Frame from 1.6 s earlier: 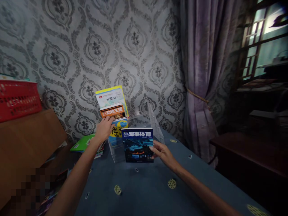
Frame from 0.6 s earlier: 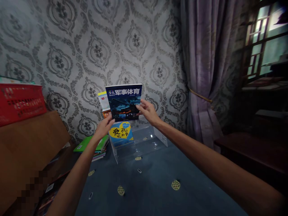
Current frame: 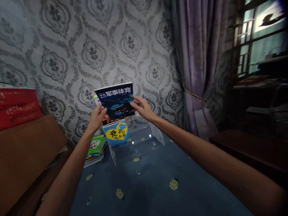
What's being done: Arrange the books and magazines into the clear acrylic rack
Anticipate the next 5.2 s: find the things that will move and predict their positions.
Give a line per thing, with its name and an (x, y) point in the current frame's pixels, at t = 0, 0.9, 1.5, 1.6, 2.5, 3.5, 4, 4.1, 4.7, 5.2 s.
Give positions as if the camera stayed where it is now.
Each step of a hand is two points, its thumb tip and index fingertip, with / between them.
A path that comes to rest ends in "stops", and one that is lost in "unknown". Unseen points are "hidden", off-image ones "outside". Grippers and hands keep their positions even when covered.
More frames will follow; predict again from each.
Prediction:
dark blue military sports book: (116, 103) (117, 116) (114, 119) (114, 119) (114, 121) (114, 120) hidden hidden hidden hidden
right hand: (129, 103)/(126, 99) (125, 117)/(124, 115) (128, 124)/(125, 124) (128, 123)/(124, 121) (129, 127)/(125, 126) (131, 133)/(127, 132) (124, 125)/(121, 114) (123, 125)/(119, 116) (124, 127)/(124, 120) (124, 128)/(123, 121)

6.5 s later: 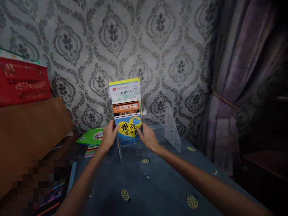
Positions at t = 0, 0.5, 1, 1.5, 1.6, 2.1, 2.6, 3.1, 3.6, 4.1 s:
black book with red title banner: (55, 190) (55, 190) (55, 190) (55, 190) (55, 190) (55, 190) (49, 194) (53, 199) (96, 200) (114, 202)
left hand: (118, 125)/(118, 124) (118, 126)/(115, 114) (118, 126)/(118, 116) (117, 128)/(114, 114) (116, 129)/(112, 115) (88, 178)/(91, 171) (49, 193)/(42, 191) (62, 194)/(54, 189) (97, 200)/(89, 192) (108, 192)/(109, 198)
right hand: (138, 129)/(138, 127) (138, 128)/(138, 121) (137, 121)/(135, 112) (138, 129)/(138, 123) (139, 130)/(138, 125) (136, 173)/(132, 166) (131, 184)/(128, 184) (130, 187)/(127, 188) (118, 201)/(114, 192) (128, 185)/(123, 180)

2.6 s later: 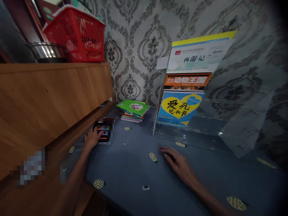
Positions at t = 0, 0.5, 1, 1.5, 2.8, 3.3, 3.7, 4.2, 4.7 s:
black book with red title banner: (103, 131) (105, 134) (135, 147) (149, 156) (161, 167) (160, 165) (159, 167) (158, 170) (163, 167)
left hand: (101, 131)/(97, 128) (108, 135)/(103, 130) (132, 149)/(126, 142) (142, 149)/(141, 153) (147, 150)/(148, 144) (153, 176)/(155, 155) (152, 184)/(157, 161) (148, 183)/(158, 175) (152, 176)/(156, 174)
right hand: (164, 154)/(159, 152) (163, 155)/(158, 155) (150, 158)/(146, 151) (159, 153)/(154, 148) (176, 169)/(174, 155) (171, 198)/(166, 170) (173, 197)/(165, 172) (175, 206)/(167, 180) (182, 181)/(177, 174)

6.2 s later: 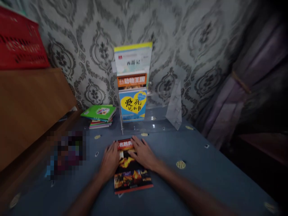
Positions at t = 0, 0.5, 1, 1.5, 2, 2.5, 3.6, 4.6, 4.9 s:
black book with red title banner: (130, 165) (131, 160) (129, 162) (128, 163) (130, 155) (123, 156) (129, 155) (126, 136) (123, 133)
left hand: (117, 151)/(120, 143) (135, 169)/(135, 154) (134, 168)/(134, 155) (120, 149)/(121, 142) (118, 146)/(120, 140) (114, 139)/(115, 140) (117, 151)/(122, 148) (118, 137)/(121, 132) (115, 138)/(117, 133)
right hand: (129, 151)/(130, 140) (133, 148)/(130, 139) (136, 158)/(131, 147) (136, 172)/(132, 156) (138, 167)/(132, 154) (129, 154)/(126, 144) (134, 139)/(131, 139) (139, 137)/(133, 136) (136, 138)/(133, 138)

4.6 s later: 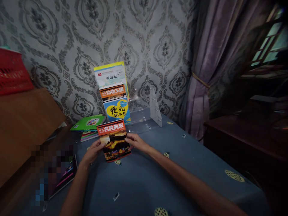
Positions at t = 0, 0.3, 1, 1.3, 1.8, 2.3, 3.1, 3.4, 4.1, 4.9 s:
black book with red title banner: (114, 141) (111, 139) (112, 136) (115, 129) (121, 117) (119, 120) (121, 124) stops
left hand: (107, 143)/(110, 139) (104, 145)/(107, 141) (106, 141)/(106, 139) (109, 134)/(109, 132) (113, 124)/(114, 121) (112, 125)/(113, 121) (110, 128)/(111, 125) (111, 128)/(111, 128) (111, 127)/(113, 127) (110, 127)/(112, 126)
right hand: (124, 140)/(120, 140) (122, 140)/(121, 142) (123, 138)/(123, 139) (126, 132)/(125, 132) (131, 120)/(130, 119) (130, 123)/(130, 123) (130, 125)/(131, 121) (132, 125)/(132, 126) (132, 126)/(129, 125) (132, 126)/(129, 125)

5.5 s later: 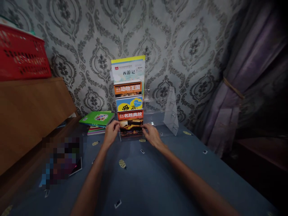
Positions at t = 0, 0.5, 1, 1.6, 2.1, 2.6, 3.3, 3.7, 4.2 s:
black book with pink trim: (64, 163) (64, 163) (64, 159) (102, 167) (106, 172) (108, 173) (106, 175) (107, 174) (107, 178)
left hand: (118, 125)/(121, 125) (117, 126)/(120, 126) (75, 148)/(70, 145) (113, 163)/(110, 151) (98, 154)/(100, 149) (100, 156)/(104, 148) (111, 182)/(109, 164) (109, 178)/(104, 163) (105, 169)/(100, 157)
right hand: (143, 129)/(140, 127) (145, 127)/(142, 127) (126, 144)/(132, 151) (122, 155)/(121, 157) (117, 162)/(113, 160) (107, 158)/(105, 149) (113, 161)/(112, 150) (117, 171)/(117, 156) outside

